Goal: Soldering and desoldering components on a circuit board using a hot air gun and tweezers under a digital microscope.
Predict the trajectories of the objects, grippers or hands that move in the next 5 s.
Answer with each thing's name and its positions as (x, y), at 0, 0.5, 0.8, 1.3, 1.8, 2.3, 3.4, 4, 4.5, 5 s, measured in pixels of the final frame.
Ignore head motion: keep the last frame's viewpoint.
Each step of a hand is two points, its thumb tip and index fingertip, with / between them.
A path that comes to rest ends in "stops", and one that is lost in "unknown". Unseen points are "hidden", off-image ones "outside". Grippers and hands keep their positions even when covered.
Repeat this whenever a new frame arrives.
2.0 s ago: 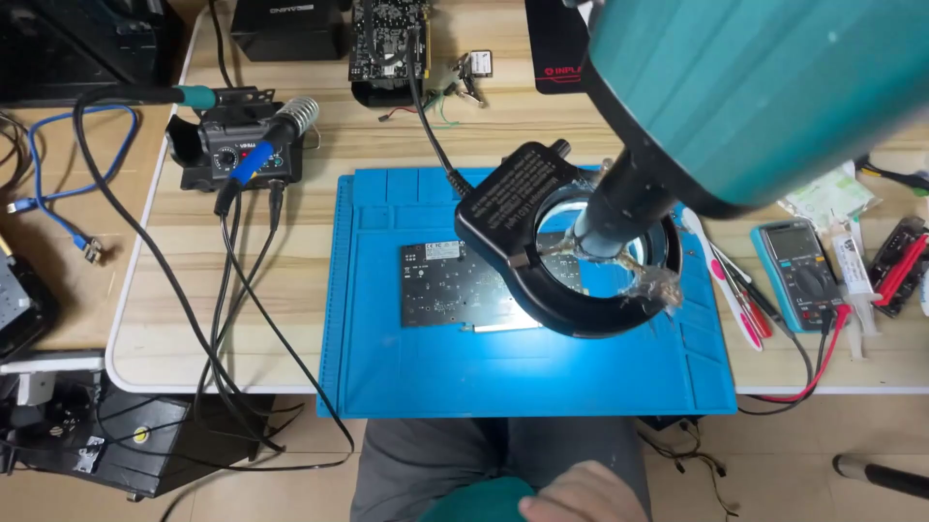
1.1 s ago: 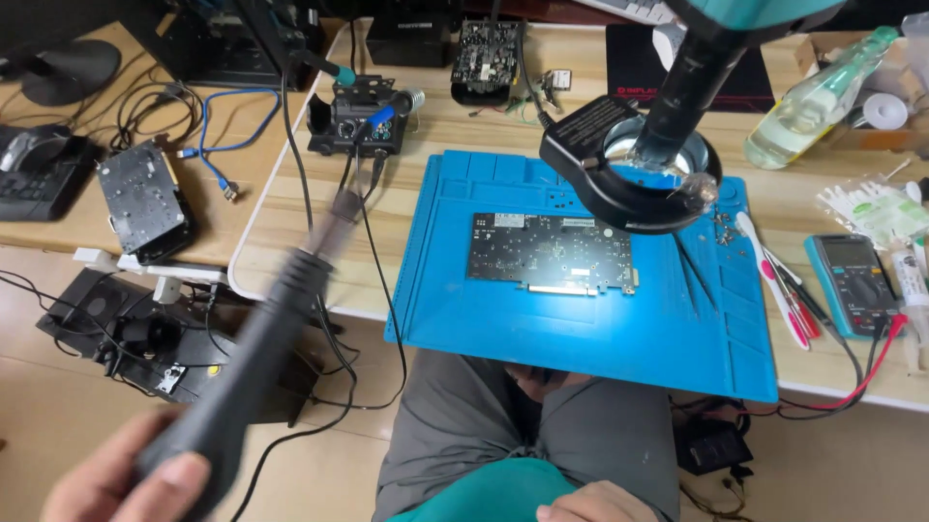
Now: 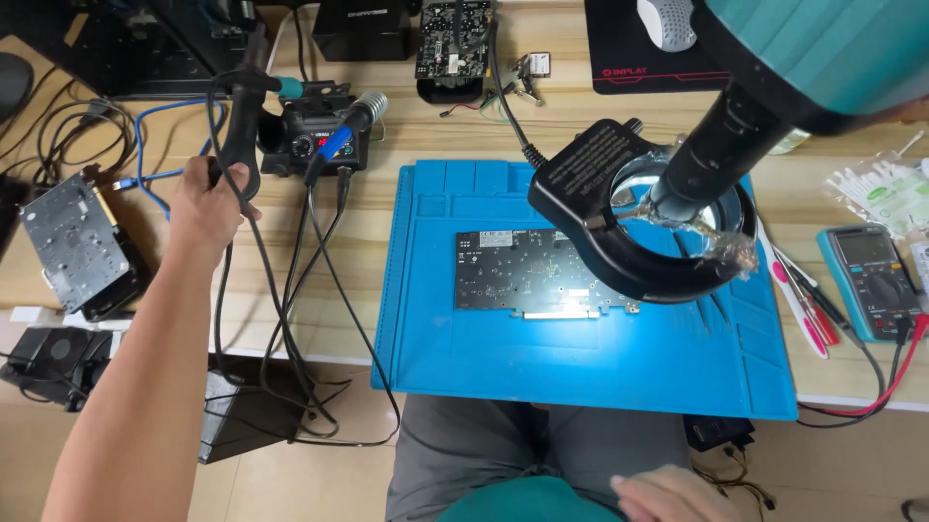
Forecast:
black hot air gun: (242, 128) (271, 131) (272, 136) (274, 136) (273, 137) (270, 139) hidden hidden (789, 476) outside
black tweezers: (707, 303) (707, 303) (707, 303) (707, 303) (707, 303) (707, 303) (707, 303) (707, 303) (707, 303) (689, 244)
left hand: (235, 167)/(232, 176) (273, 164)/(264, 179) (278, 169)/(267, 176) (272, 174)/(261, 194) (280, 174)/(258, 180) (283, 180)/(262, 177) unknown
right hand: (615, 513)/(606, 474) (738, 334)/(743, 317) (718, 312)/(756, 285) (729, 308)/(733, 308) (745, 315)/(739, 305) (739, 314)/(739, 305) (746, 315)/(750, 302) outside (735, 489)/(709, 463) outside/(880, 505)

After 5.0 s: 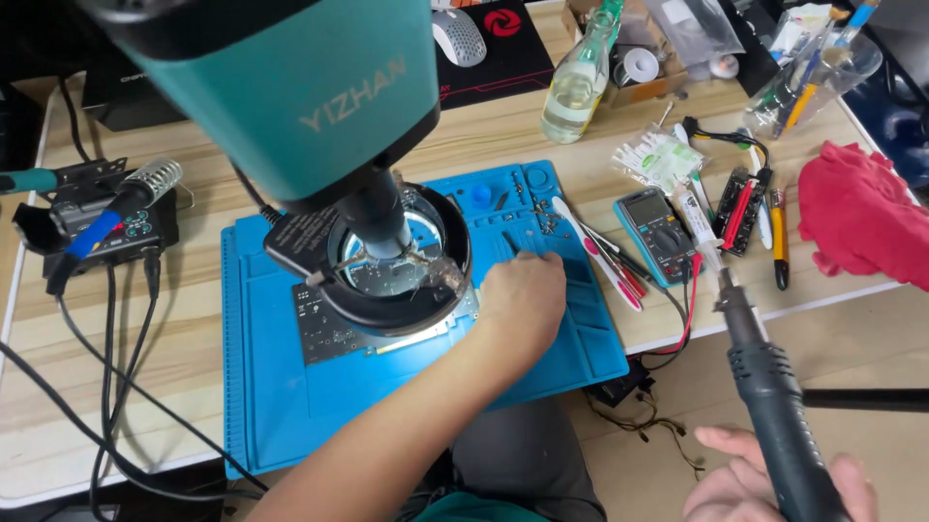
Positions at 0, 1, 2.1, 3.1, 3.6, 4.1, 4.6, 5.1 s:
black hot air gun: (781, 428) (675, 359) (589, 345) (585, 341) (569, 336) (589, 334) (559, 334) (552, 321)
black tweezers: (512, 245) (411, 411) (346, 333) (355, 334) (358, 345) (350, 331) (345, 340) (336, 348)
left hand: (542, 290)/(547, 278) (440, 425)/(444, 430) (386, 334)/(377, 320) (385, 339)/(387, 330) (386, 339)/(384, 342) (384, 335)/(388, 330) stops
right hand: (832, 445)/(691, 438) (666, 385)/(708, 357) (509, 362)/(539, 310) (507, 360)/(532, 315) (496, 357)/(526, 299) (505, 362)/(528, 323) (486, 351)/(515, 323) (496, 344)/(525, 322)

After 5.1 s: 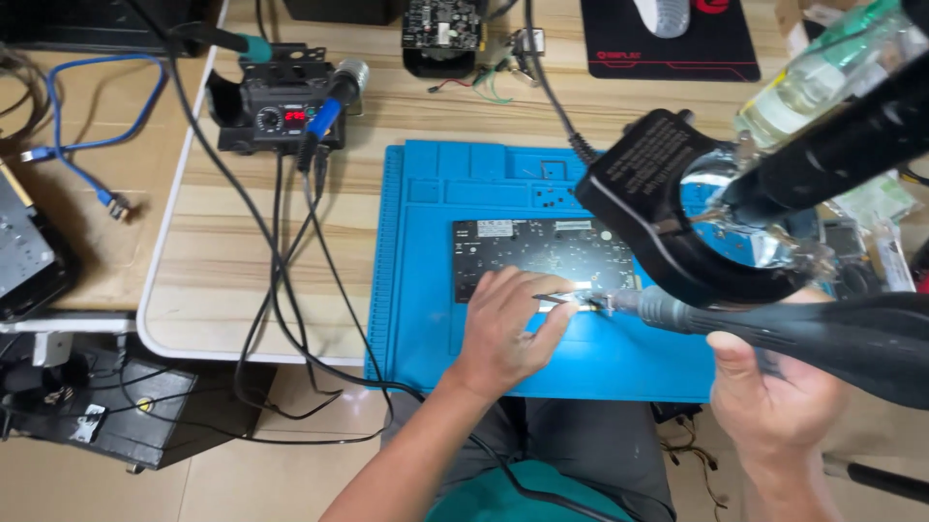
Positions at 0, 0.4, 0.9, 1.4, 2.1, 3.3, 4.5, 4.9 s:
black hot air gun: (791, 334) (776, 323) (780, 330) (816, 356) (833, 378) (788, 372) (764, 363) (766, 365)
right hand: (712, 340)/(738, 325) (718, 333)/(747, 314) (724, 337)/(753, 317) (750, 354)/(809, 311) (782, 383)/(868, 322) (746, 378)/(834, 324) (745, 379)/(827, 317) (744, 378)/(826, 317)

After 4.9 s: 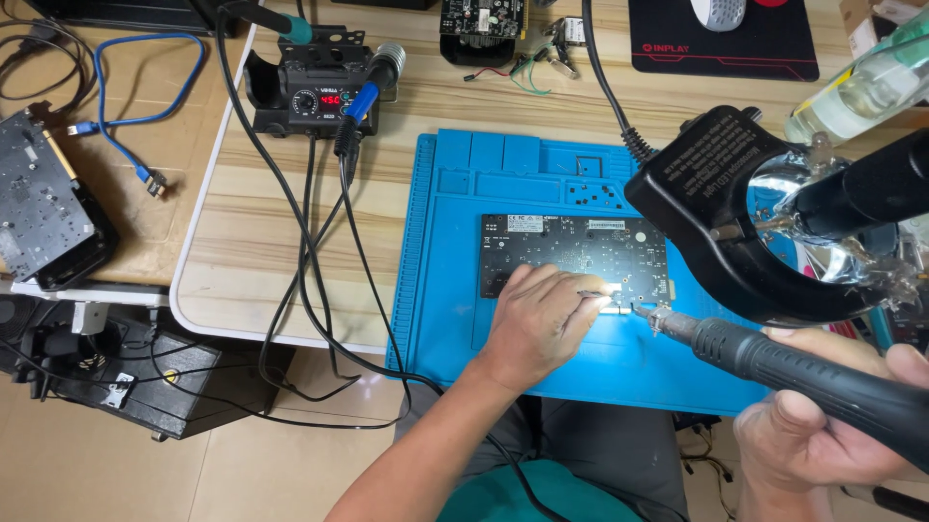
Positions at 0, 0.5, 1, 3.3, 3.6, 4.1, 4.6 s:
black hot air gun: (820, 386) (905, 462) (874, 482) (568, 440) (547, 428) (563, 351) (570, 336)
black tweezers: (584, 300) (651, 374) (713, 383) (704, 364) stops
left hand: (601, 296)/(604, 291) (632, 363)/(666, 362) (671, 373)/(674, 388) unknown
right hand: (795, 398)/(893, 340) (844, 447)/outside (828, 468)/(928, 479) (581, 417)/(604, 376) (598, 426)/(620, 387) (743, 361)/(759, 340) (746, 364)/(759, 335)

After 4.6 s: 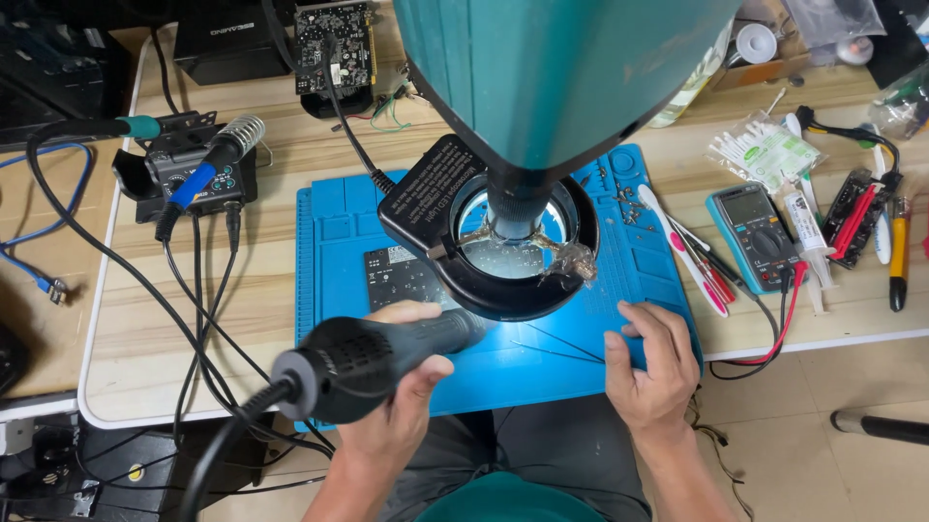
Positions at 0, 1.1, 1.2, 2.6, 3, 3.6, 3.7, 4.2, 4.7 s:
black hot air gun: (389, 355) (381, 362) (379, 359) (376, 364) (373, 361) (379, 354) (379, 354) (363, 353) (353, 353)
black tweezers: (566, 347) (566, 347) (566, 347) (585, 339) (605, 295) (579, 298) (579, 299) (567, 283) (559, 282)
left hand: (440, 362)/(426, 311) (435, 368)/(422, 311) (435, 364)/(420, 307) (435, 369)/(417, 317) (430, 371)/(420, 330) (434, 362)/(417, 309) (434, 361)/(418, 310) (424, 361)/(403, 312) (423, 358)/(395, 310)
right hand: (613, 337)/(623, 307) (607, 334)/(618, 308) (606, 335)/(617, 309) (575, 355)/(568, 336) (581, 311)/(571, 300) (544, 285)/(542, 296) (541, 287)/(542, 303) (538, 291)/(535, 291) (543, 294)/(572, 310)

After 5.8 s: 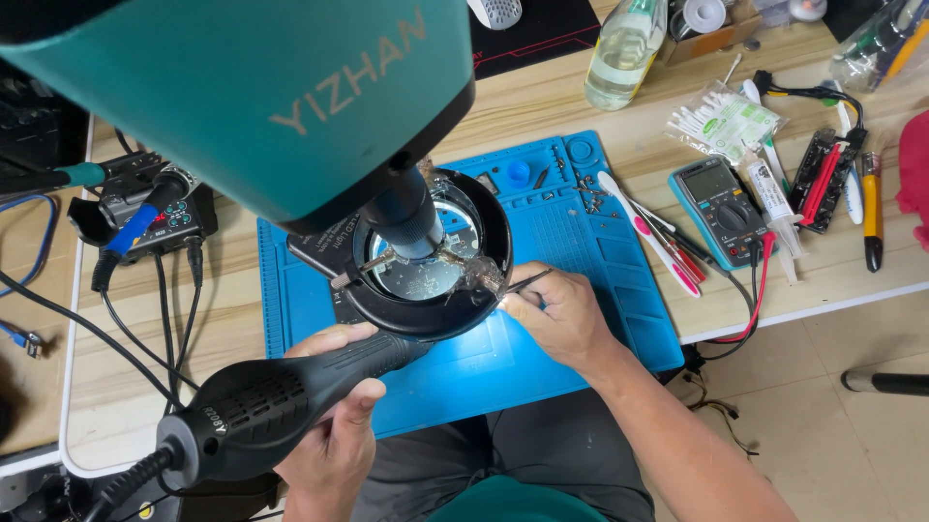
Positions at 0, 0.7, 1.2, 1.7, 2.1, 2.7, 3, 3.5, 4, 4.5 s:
black hot air gun: (302, 391) (306, 394) (305, 394) (303, 394) (309, 392) (275, 442) stops
left hand: (374, 387)/(343, 343) (377, 388)/(348, 343) (375, 388)/(345, 343) (374, 388)/(350, 351) (378, 390)/(349, 342) (346, 442)/(314, 380) (316, 465)/(281, 407) (320, 457)/(289, 402) stops
right hand: (507, 297)/(509, 298) (506, 298)/(506, 296) (506, 296)/(502, 288) (506, 296)/(504, 291) (506, 296)/(504, 292) (507, 295)/(508, 297) (505, 296)/(518, 308) (504, 296)/(504, 295) (502, 297)/(516, 309) (503, 297)/(531, 317)

